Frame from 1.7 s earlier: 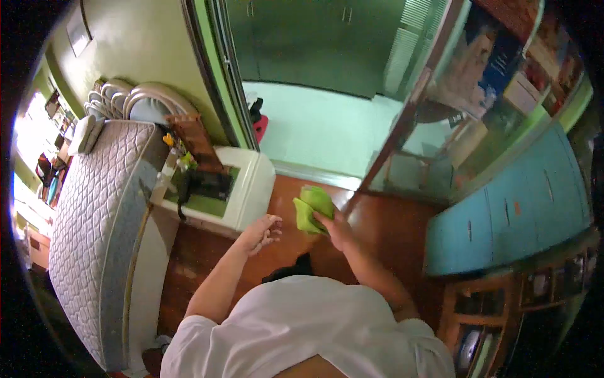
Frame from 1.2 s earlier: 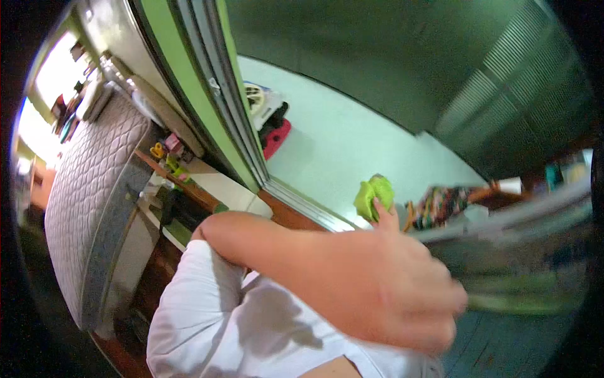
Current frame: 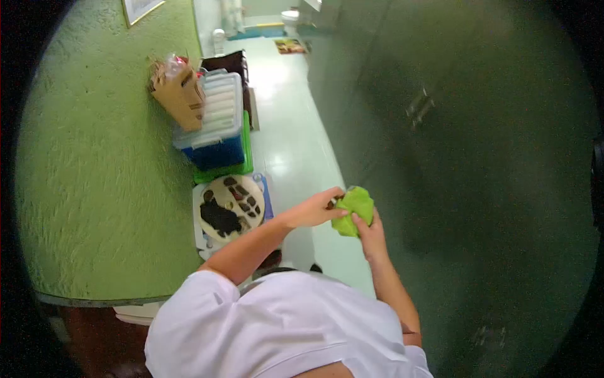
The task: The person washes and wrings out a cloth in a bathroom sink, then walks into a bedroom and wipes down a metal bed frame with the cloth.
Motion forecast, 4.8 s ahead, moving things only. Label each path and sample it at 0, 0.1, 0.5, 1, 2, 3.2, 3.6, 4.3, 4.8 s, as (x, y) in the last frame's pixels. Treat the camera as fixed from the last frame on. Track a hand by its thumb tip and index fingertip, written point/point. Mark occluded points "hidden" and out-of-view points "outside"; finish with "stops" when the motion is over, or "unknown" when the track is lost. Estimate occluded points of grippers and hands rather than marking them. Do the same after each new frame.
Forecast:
green cloth: (353, 211) (340, 179) (311, 105) (314, 54) (303, 13) (328, 6) stops
chrome faucet lever: hidden hidden hidden hidden outside outside outside outside (344, 0)
left hand: (344, 214)/(344, 199) (334, 176)/(331, 164) (274, 42)/(274, 36) outside outside outside outside outside outside
right hand: (354, 214)/(359, 204) (344, 172)/(345, 163) (317, 82)/(315, 83) (315, 35)/(314, 37) (300, 1)/(301, 3) outside outside/(343, 0) outside (335, 4)/(336, 4)

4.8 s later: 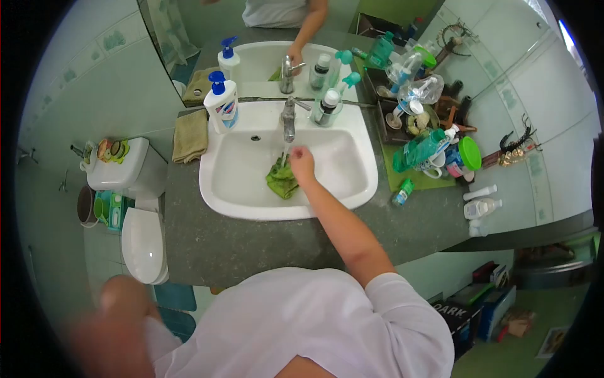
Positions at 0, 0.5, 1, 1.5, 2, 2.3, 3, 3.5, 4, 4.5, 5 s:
green cloth: (281, 178) (288, 175) (287, 159) (286, 161) (277, 165) (290, 161) (294, 161) (279, 159) (288, 167) (277, 165) (279, 163)
left hand: (174, 254)/(154, 179) (283, 178)/(277, 171) (270, 142)/(276, 145) (278, 134)/(279, 138) (273, 144)/(282, 149) (289, 151)/(285, 151) (281, 147)/(284, 147) (273, 149)/(279, 149) (282, 151)/(288, 156) (269, 155)/(274, 154) (270, 147)/(271, 145)
right hand: (294, 150)/(294, 145) (289, 165)/(295, 161) (288, 148)/(293, 139) (293, 155)/(292, 147) (276, 143)/(277, 151) (305, 133)/(305, 141) (302, 154)/(308, 147) (282, 140)/(280, 145) (292, 143)/(297, 145) (288, 142)/(285, 145) (284, 142)/(284, 144)

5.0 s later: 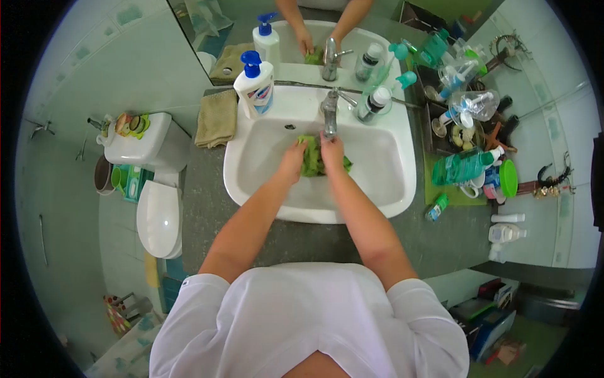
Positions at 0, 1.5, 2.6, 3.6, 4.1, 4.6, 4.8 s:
green cloth: (313, 158) (313, 155) (309, 158) (305, 160) (306, 145) (299, 164) (303, 165)
left hand: (306, 140)/(307, 137) (292, 147)/(289, 141) (306, 146)/(318, 151) (305, 144)/(316, 150) (295, 139)/(295, 148) (288, 142)/(291, 145) (292, 144)/(294, 146)
right hand: (321, 136)/(321, 137) (332, 160)/(330, 152) (310, 145)/(312, 149) (300, 153)/(305, 156) (325, 144)/(333, 140) (293, 132)/(299, 139) (267, 62)/(266, 87)

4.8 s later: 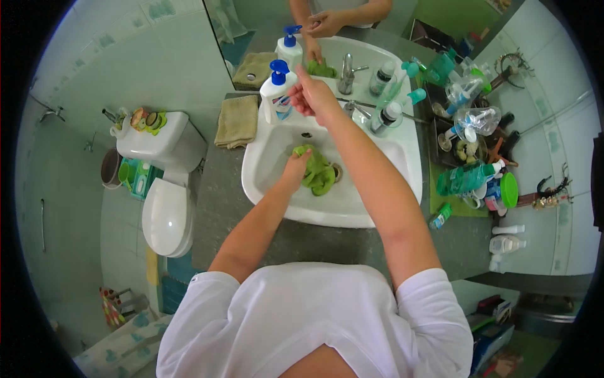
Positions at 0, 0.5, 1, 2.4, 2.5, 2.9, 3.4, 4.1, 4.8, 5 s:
green cloth: (318, 171) (317, 168) (315, 161) (297, 170) (296, 172) (333, 183) (322, 171) (336, 185) (329, 175) (333, 178)
left hand: (309, 150)/(310, 153) (312, 153)/(319, 152) (315, 158)/(315, 145) (283, 148)/(303, 146) (281, 148)/(300, 150) (302, 157)/(318, 163) (303, 144)/(314, 151) (339, 159)/(346, 168) (329, 161)/(338, 166) (334, 161)/(339, 167)
right hand: (296, 72)/(293, 94) (275, 62)/(282, 76) (292, 62)/(288, 80) (304, 147)/(309, 148) (315, 158)/(317, 162) (304, 160)/(310, 164) (349, 178)/(347, 171) (334, 167)/(341, 167) (325, 169)/(331, 174) (333, 163)/(341, 166)

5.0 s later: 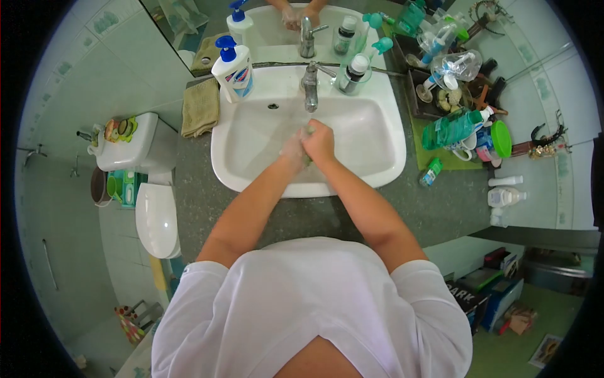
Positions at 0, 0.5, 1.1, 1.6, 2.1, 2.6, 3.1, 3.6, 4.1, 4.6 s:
green cloth: (306, 146) (292, 133) (273, 138) (288, 145) (295, 138) (295, 147) (309, 139) (301, 129) stops
left hand: (305, 128)/(312, 134) (285, 122)/(295, 122) (268, 123)/(277, 123) (277, 125)/(274, 130) (294, 116)/(290, 117) (289, 125)/(289, 126) (308, 113)/(311, 117) (293, 106)/(301, 107) (299, 116)/(309, 120) (291, 120)/(294, 126)
right hand: (303, 130)/(311, 132) (291, 110)/(292, 113) (272, 121)/(275, 119) (279, 108)/(285, 83) (304, 127)/(305, 110) (295, 116)/(296, 101) (344, 153)/(350, 133) (308, 142)/(310, 119) (292, 120)/(298, 122) (308, 113)/(314, 112)

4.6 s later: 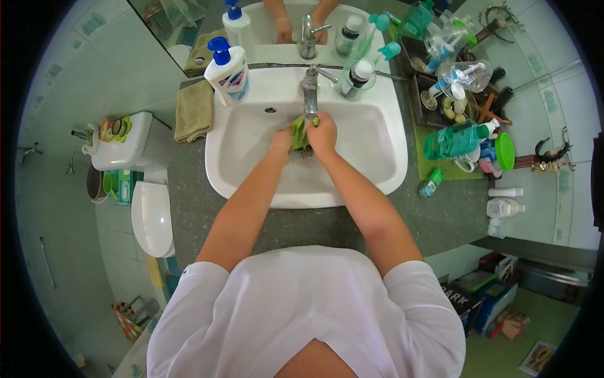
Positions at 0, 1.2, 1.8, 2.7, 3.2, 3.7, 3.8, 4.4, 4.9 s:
green cloth: (300, 133) hidden (313, 137) (305, 142) (301, 135) (299, 141) (300, 143) (295, 143) (294, 146)
left hand: (289, 124)/(292, 129) (298, 118)/(308, 120) (301, 113)/(307, 116) (292, 130)/(297, 126) (286, 115)/(300, 129) (294, 126)/(303, 128) (292, 127)/(299, 128) (260, 120)/(268, 123) (282, 120)/(300, 129)
right hand: (307, 119)/(313, 117) (295, 125)/(297, 127) (313, 126)/(316, 119) (305, 128)/(305, 115) (300, 127)/(301, 125) (295, 130)/(300, 133) (303, 124)/(308, 126) (316, 133)/(317, 129) (287, 137)/(291, 133)

